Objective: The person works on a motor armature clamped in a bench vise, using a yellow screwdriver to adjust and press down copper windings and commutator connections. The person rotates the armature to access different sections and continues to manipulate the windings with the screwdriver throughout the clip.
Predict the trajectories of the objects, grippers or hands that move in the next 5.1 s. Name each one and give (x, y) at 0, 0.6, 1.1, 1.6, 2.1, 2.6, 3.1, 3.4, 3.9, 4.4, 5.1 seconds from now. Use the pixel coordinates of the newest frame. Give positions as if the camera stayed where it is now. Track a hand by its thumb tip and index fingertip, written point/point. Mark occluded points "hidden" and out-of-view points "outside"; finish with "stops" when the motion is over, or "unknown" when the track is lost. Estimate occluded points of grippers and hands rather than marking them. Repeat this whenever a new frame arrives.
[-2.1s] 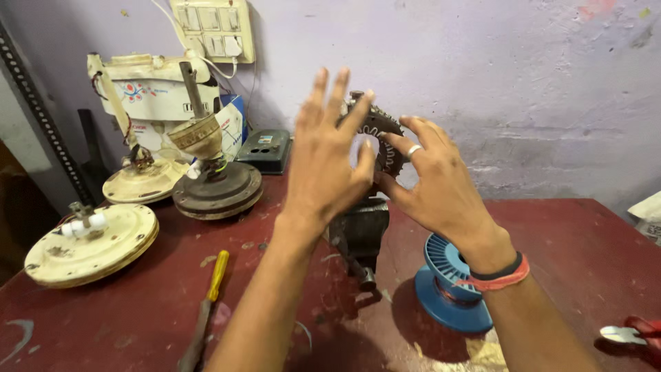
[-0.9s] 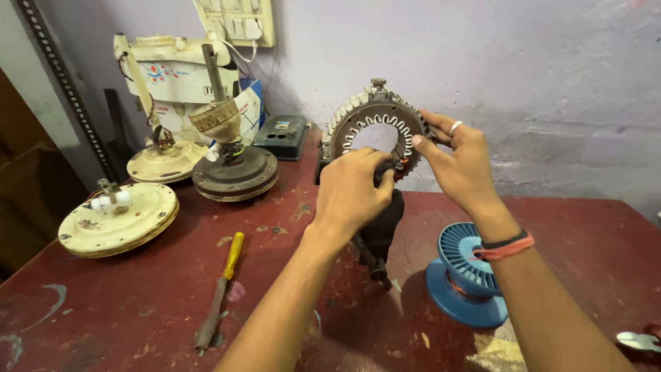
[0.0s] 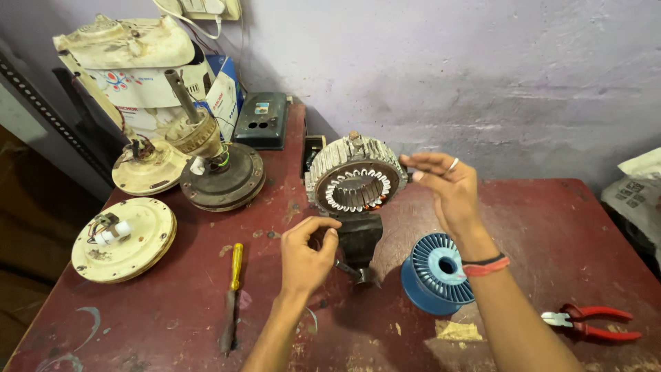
yellow screwdriver: (234, 286) (234, 286) (234, 286) (234, 286) (234, 286) (234, 286) (234, 286) (234, 286) (240, 263) (387, 305) (428, 268)
flat grey-brown strip: (227, 327) (227, 327) (227, 327) (227, 327) (227, 327) (227, 327) (227, 327) (227, 327) (254, 312) (291, 294) (277, 293)
left hand: (332, 228)/(335, 224) (370, 228)/(366, 208) (375, 233)/(375, 211) (380, 247)/(377, 207) (376, 254)/(376, 211) (374, 250)/(376, 213) (375, 251)/(377, 213) (339, 253)/(347, 238) (246, 263)/(235, 253) (402, 315)/(409, 289) (371, 213)/(369, 183)
right hand: (416, 175)/(415, 153) (409, 172)/(383, 164) (411, 172)/(383, 169) (415, 177)/(380, 171) (383, 209)/(377, 178) (387, 210)/(378, 180) (385, 211)/(373, 185) (397, 206)/(384, 166) (423, 254)/(424, 249) (355, 328)/(353, 294) (408, 245)/(415, 243)

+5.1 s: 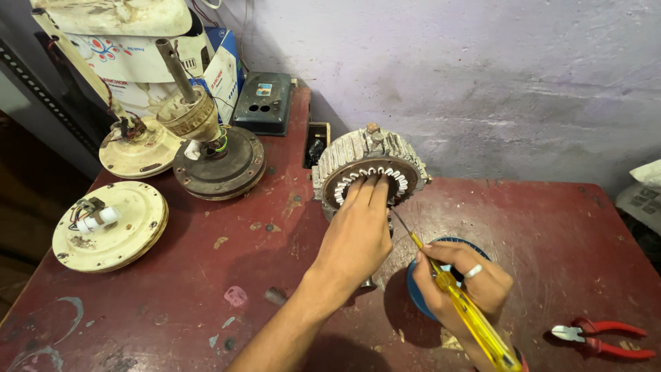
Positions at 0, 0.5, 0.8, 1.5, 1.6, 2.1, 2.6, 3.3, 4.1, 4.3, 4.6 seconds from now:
yellow screwdriver: (446, 282) (435, 274) (430, 274) (421, 276) (420, 275) (421, 273) (414, 275) (432, 300) (417, 288) stops
left hand: (380, 212)/(380, 179) (375, 210)/(380, 189) (381, 215)/(383, 198) (384, 207)/(384, 188) (384, 207)/(383, 188) (387, 209)/(384, 200) (383, 207)/(386, 201) (300, 212)/(299, 203) (327, 141)/(357, 154) stops
right hand: (420, 251)/(429, 250) (416, 247)/(422, 243) (413, 254)/(418, 245) (406, 245)/(409, 242) (405, 245)/(408, 242) (408, 246)/(410, 245) (405, 245)/(408, 248) (407, 266)/(413, 263) (395, 255)/(400, 251) stops

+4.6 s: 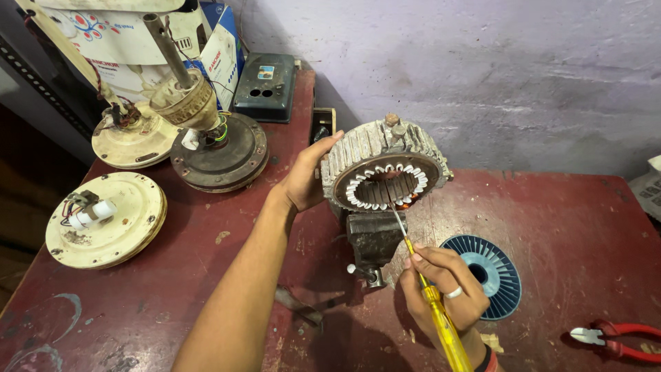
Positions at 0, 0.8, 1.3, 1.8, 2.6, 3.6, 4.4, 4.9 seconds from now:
yellow screwdriver: (431, 293) (425, 294) (448, 291) (479, 153) (496, 236) (503, 254) stops
ring-shaped motor stator: (385, 170) (384, 170) (378, 174) (377, 160) (377, 160) (380, 160) (371, 154) (373, 160)
dark metal bench vise: (375, 239) (375, 239) (375, 239) (375, 239) (378, 237) (374, 234) (359, 228) (358, 229)
left hand: (337, 133)/(370, 144) (340, 132)/(367, 145) (317, 137)/(350, 143) (310, 170)/(330, 156) (368, 214)/(347, 194) (372, 220)/(368, 202) (353, 213)/(357, 193) (339, 205)/(335, 191)
right hand: (409, 258)/(414, 255) (405, 258)/(409, 257) (427, 260)/(425, 249) (477, 157)/(479, 145) (496, 236)/(504, 228) (376, 246)/(391, 242) (450, 165)/(451, 170) (435, 197)/(437, 198)

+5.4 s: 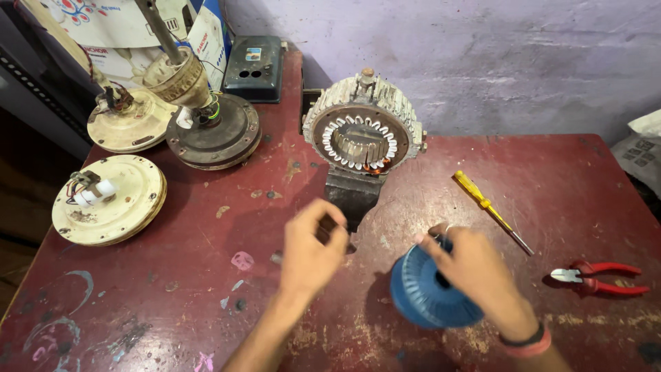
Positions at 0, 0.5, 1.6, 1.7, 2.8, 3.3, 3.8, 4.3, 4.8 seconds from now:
blue wire spool: (434, 284) (429, 219) stops
ring-shaped motor stator: (362, 129) (362, 129) (351, 112) (350, 105) stops
dark metal bench vise: (352, 196) (352, 196) (347, 179) (347, 174) (347, 170) (348, 158) stops
left hand: (340, 225)/(340, 222) (321, 197)/(311, 187) (331, 147)/(340, 136) (331, 139)/(341, 127) (322, 175)/(331, 167) (347, 169)/(351, 162) (362, 187)/(367, 167) (359, 174)/(369, 165) (372, 179)/(384, 153)
right hand: (419, 237)/(427, 236) (400, 180)/(420, 137) (346, 202)/(361, 147) (345, 195)/(358, 141) (452, 163)/(453, 158) (385, 158)/(377, 154) (380, 192)/(392, 164) (368, 173)/(368, 167) (375, 193)/(369, 194)

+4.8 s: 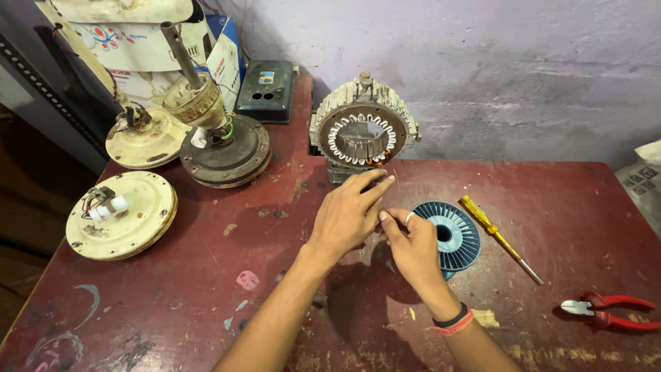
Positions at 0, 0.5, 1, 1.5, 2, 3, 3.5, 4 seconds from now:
left hand: (380, 201)/(392, 176) (391, 201)/(394, 168) (403, 197)/(396, 172) (387, 181)/(383, 173) (370, 166)/(372, 173) (369, 160)/(375, 169) (375, 166)/(378, 174) (378, 168)/(378, 178)
right hand: (382, 215)/(376, 215) (384, 235)/(381, 231) (406, 212)/(406, 203) (386, 144)/(397, 140) (410, 132)/(411, 130) (414, 83)/(367, 120) (428, 100)/(366, 126) (432, 110)/(369, 118)

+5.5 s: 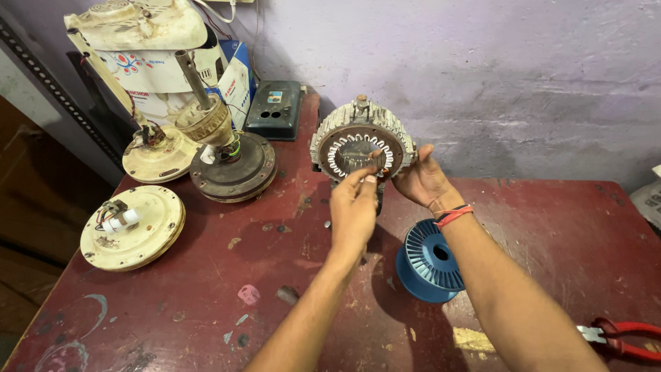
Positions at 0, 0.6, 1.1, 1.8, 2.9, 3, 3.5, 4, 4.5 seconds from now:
left hand: (372, 176)/(378, 169) (380, 170)/(381, 181) (376, 170)/(379, 183) (379, 166)/(382, 180) (386, 202)/(381, 190) (381, 201)/(369, 180) (381, 204)/(374, 183) (384, 190)/(376, 184) (389, 180)/(381, 183)
right hand: (431, 145)/(385, 143) (440, 139)/(384, 140) (434, 115)/(372, 137) (436, 147)/(381, 140) (382, 178)/(377, 139) (374, 179)/(376, 140) (381, 179)/(398, 140) (390, 229)/(407, 190) (407, 183)/(436, 151)

